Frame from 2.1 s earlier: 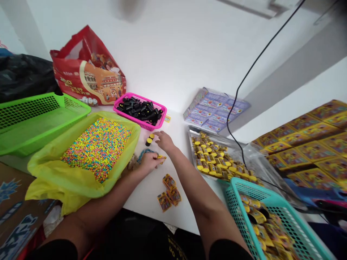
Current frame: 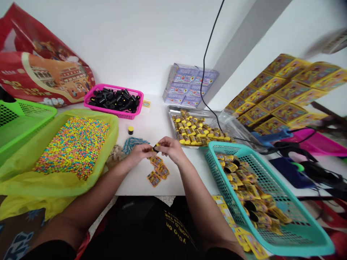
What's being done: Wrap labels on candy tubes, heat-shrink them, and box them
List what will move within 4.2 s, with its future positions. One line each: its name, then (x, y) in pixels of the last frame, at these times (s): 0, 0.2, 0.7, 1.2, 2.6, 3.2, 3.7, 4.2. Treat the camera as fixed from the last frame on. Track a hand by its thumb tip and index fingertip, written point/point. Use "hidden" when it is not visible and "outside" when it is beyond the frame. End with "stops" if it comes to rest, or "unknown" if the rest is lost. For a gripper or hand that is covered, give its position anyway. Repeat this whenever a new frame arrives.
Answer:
left hand: (157, 154)/(154, 154) (157, 156)/(155, 154) (155, 153)/(155, 154) (153, 146)/(155, 152) (152, 146)/(155, 147) (153, 146)/(152, 149) (155, 147)/(154, 149) (151, 144)/(153, 147)
right hand: (154, 148)/(159, 146) (154, 152)/(157, 150) (155, 156)/(153, 149) (154, 154)/(157, 150) (154, 154)/(156, 147) (154, 155)/(151, 151) (154, 155)/(151, 148) (153, 154)/(153, 148)

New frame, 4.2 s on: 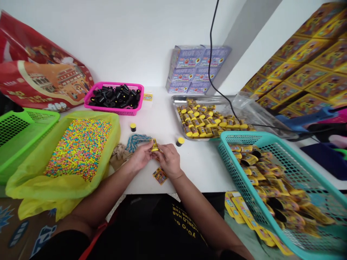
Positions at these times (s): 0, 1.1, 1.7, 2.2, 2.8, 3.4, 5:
left hand: (154, 141)/(156, 143) (156, 141)/(159, 146) (155, 140)/(158, 147) (157, 145)/(156, 148) (157, 144)/(156, 146) (156, 144)/(156, 146) (141, 139)/(137, 137)
right hand: (157, 151)/(156, 144) (158, 151)/(155, 146) (159, 152)/(155, 147) (158, 152)/(156, 147) (161, 151)/(158, 148) (159, 151)/(155, 148) (243, 179)/(243, 176)

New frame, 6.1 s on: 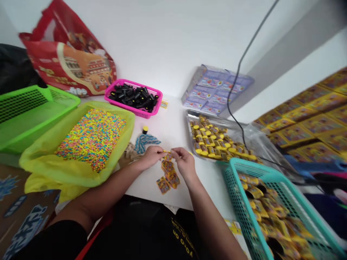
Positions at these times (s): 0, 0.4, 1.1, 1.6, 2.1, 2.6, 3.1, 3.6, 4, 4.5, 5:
black candy tube with yellow cap: (145, 130) (144, 129) (175, 154) (173, 157) (172, 154) (173, 160) (172, 162) (171, 159) (166, 156) (168, 159) (169, 157)
yellow printed label sleeve: (168, 155) (168, 156) (168, 158) (168, 158) (168, 157) (167, 164) (165, 163) (167, 157) (167, 152) stops
left hand: (167, 153)/(162, 158) (162, 154)/(160, 154) (171, 159)/(164, 158) (171, 161)/(167, 158) (172, 159)/(168, 156) (173, 161)/(168, 160) (171, 158)/(169, 158) (168, 153)/(168, 153) (167, 150)/(168, 152) (169, 150)/(169, 156) (168, 150)/(170, 153)
right hand: (171, 149)/(170, 150) (142, 131)/(144, 127) (173, 152)/(174, 151) (171, 153)/(173, 153) (168, 153)/(168, 153) (174, 158)/(171, 158) (167, 162)/(168, 155) (168, 161)/(170, 154) (168, 161)/(167, 154) (167, 162)/(166, 154) (169, 161)/(170, 154)

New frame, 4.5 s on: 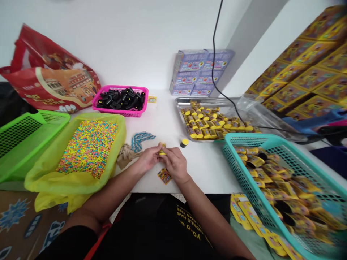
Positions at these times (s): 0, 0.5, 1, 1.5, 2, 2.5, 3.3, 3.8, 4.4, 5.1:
left hand: (162, 143)/(163, 148) (161, 143)/(164, 145) (164, 144)/(164, 148) (163, 144)/(164, 147) (163, 144)/(165, 146) (164, 144)/(165, 149) (163, 144)/(162, 146) (163, 145)/(162, 146) (164, 146)/(161, 145) (162, 144)/(155, 149)

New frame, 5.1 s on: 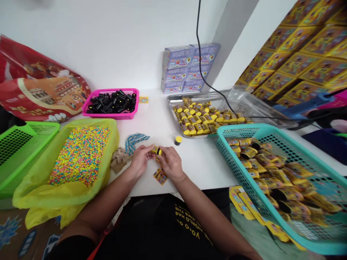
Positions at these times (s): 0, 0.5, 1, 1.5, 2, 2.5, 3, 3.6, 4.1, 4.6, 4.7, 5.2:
black candy tube with yellow cap: (158, 151) (160, 149) (159, 151) (159, 156) (165, 153) (167, 151) (165, 150) (162, 150) (163, 150) (162, 146) (163, 147) (160, 148)
yellow printed label sleeve: (155, 150) (158, 151) (158, 153) (158, 158) (164, 154) (166, 152) (165, 152) (162, 152) (163, 152) (161, 148) (163, 148) (159, 150)
left hand: (155, 145)/(149, 151) (159, 148)/(157, 152) (159, 148)/(158, 147) (160, 150)/(154, 153) (164, 154)/(160, 155) (165, 157)/(167, 149) (163, 157)/(168, 156) (162, 157)/(166, 149) (162, 156)/(166, 152) (161, 154)/(161, 153) (161, 152)/(160, 150) (163, 145)/(159, 146)
right hand: (160, 155)/(158, 147) (163, 152)/(161, 147) (160, 153)/(160, 149) (161, 152)/(163, 155) (167, 150)/(170, 149) (171, 148)/(172, 147) (167, 151)/(168, 146) (164, 153)/(164, 146) (165, 149)/(162, 145) (163, 154)/(162, 142) (161, 153)/(162, 140) (160, 154)/(159, 140)

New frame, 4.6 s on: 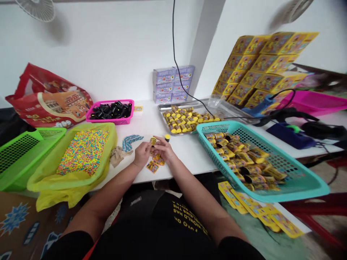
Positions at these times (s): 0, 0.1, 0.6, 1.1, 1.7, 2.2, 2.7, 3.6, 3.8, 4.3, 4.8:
left hand: (153, 146)/(153, 147) (153, 145)/(153, 144) (154, 138)/(151, 141) (154, 138)/(153, 140) (154, 141)/(152, 137) (156, 142)/(153, 143) (154, 139)/(153, 141) (151, 137)/(149, 141) (150, 136)/(146, 141) (151, 136)/(149, 140) (152, 138)/(151, 140)

